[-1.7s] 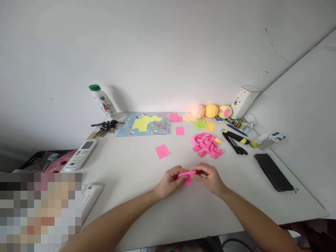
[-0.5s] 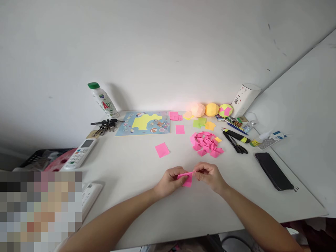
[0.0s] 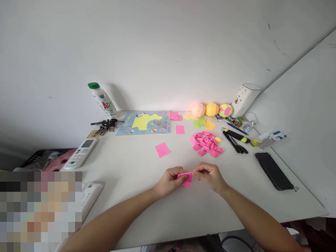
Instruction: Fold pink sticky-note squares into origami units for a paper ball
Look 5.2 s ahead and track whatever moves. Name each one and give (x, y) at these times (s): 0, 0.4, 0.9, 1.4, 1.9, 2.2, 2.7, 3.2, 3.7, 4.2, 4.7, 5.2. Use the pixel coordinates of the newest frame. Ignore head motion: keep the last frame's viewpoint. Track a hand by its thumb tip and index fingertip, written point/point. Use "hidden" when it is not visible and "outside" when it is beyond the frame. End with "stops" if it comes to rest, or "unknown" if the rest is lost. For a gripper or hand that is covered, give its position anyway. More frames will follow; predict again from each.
left hand: (188, 176)/(188, 181) (189, 176)/(188, 179) (187, 173)/(187, 177) (187, 174)/(186, 177) (186, 174)/(186, 179) (186, 174)/(185, 180) (188, 175)/(186, 179) (188, 177)/(185, 179) (187, 175)/(183, 177) (185, 172)/(181, 175) (183, 169)/(180, 173) (185, 169)/(192, 173)
right hand: (194, 173)/(195, 176) (193, 175)/(189, 171) (192, 175)/(187, 174) (192, 175)/(189, 179) (191, 176)/(190, 180) (191, 176)/(190, 181) (190, 177)/(190, 181) (190, 178)/(189, 182) (193, 177)/(192, 180) (199, 170)/(200, 174) (197, 170)/(197, 175) (193, 174)/(190, 174)

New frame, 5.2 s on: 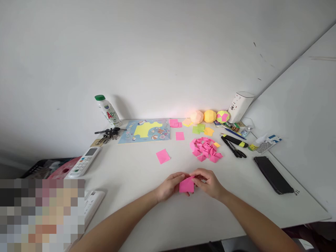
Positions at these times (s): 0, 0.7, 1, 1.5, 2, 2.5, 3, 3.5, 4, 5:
left hand: (185, 174)/(192, 178) (188, 183)/(190, 177) (189, 187)/(193, 180) (188, 183)/(188, 175) (188, 180)/(184, 172) (189, 187)/(191, 177) (189, 182)/(189, 174) (191, 184)/(192, 187) (191, 186)/(188, 188) (189, 184)/(187, 186)
right hand: (193, 179)/(190, 179) (194, 178)/(191, 171) (193, 178)/(190, 172) (192, 176)/(195, 179) (190, 179)/(193, 183) (190, 179)/(194, 183) (191, 180)/(196, 182) (192, 179)/(196, 180) (193, 177)/(194, 175) (195, 175)/(196, 178)

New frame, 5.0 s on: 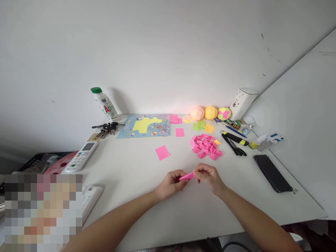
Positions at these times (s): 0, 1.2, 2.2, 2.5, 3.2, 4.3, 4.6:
left hand: (189, 181)/(186, 183) (187, 176)/(187, 180) (186, 176)/(184, 181) (183, 176)/(181, 181) (188, 181)/(189, 186) (185, 176)/(186, 176) (184, 172)/(190, 176)
right hand: (195, 173)/(196, 176) (190, 178)/(188, 179) (191, 176)/(191, 180) (192, 177)/(194, 181) (191, 182)/(191, 186) (195, 171)/(191, 171) (193, 174)/(190, 175)

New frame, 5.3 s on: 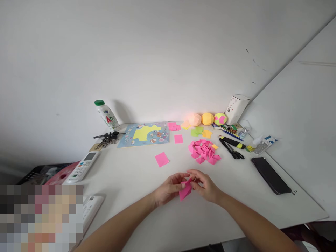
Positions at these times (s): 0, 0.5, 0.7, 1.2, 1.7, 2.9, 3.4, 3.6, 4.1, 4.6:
left hand: (186, 185)/(191, 176) (186, 185)/(185, 171) (185, 181)/(183, 172) (184, 182)/(187, 182) (186, 185)/(190, 179) (187, 184)/(188, 188) (187, 183)/(186, 189) (186, 183)/(184, 190) (186, 182)/(187, 180) (186, 182)/(186, 183)
right hand: (192, 183)/(187, 173) (190, 184)/(186, 177) (189, 183)/(191, 187) (190, 182)/(194, 186) (189, 184)/(191, 186) (191, 181)/(192, 183) (191, 182)/(193, 185) (192, 178)/(193, 185) (191, 180)/(189, 181) (190, 183)/(187, 187)

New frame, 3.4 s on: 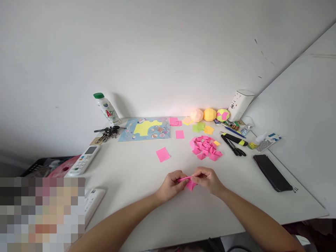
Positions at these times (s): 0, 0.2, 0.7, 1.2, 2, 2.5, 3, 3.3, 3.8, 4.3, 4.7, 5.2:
left hand: (188, 179)/(187, 185) (188, 179)/(185, 185) (187, 178)/(188, 175) (187, 178)/(187, 179) (187, 178)/(185, 181) (185, 176)/(184, 181) (186, 177)/(185, 180) (187, 178)/(186, 180) (187, 182)/(184, 184) (185, 177)/(184, 178) (190, 184)/(186, 186) (188, 178)/(184, 182)

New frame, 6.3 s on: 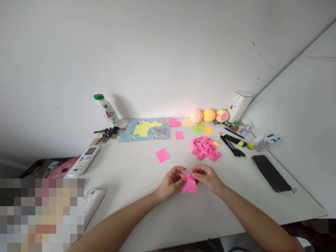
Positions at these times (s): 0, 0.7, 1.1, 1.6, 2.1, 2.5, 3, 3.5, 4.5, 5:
left hand: (185, 177)/(184, 171) (186, 178)/(190, 176) (186, 179)/(190, 176) (186, 179)/(189, 175) (187, 181)/(190, 176) (187, 181)/(189, 176) (187, 181)/(188, 176) (187, 181)/(188, 176) (187, 178)/(187, 179) (186, 177)/(185, 180)
right hand: (193, 174)/(192, 173) (192, 177)/(189, 176) (192, 177)/(189, 176) (191, 178)/(189, 177) (191, 179)/(189, 179) (191, 179)/(188, 178) (191, 179)/(187, 178) (190, 179)/(186, 179) (191, 178)/(186, 179) (190, 178)/(190, 182)

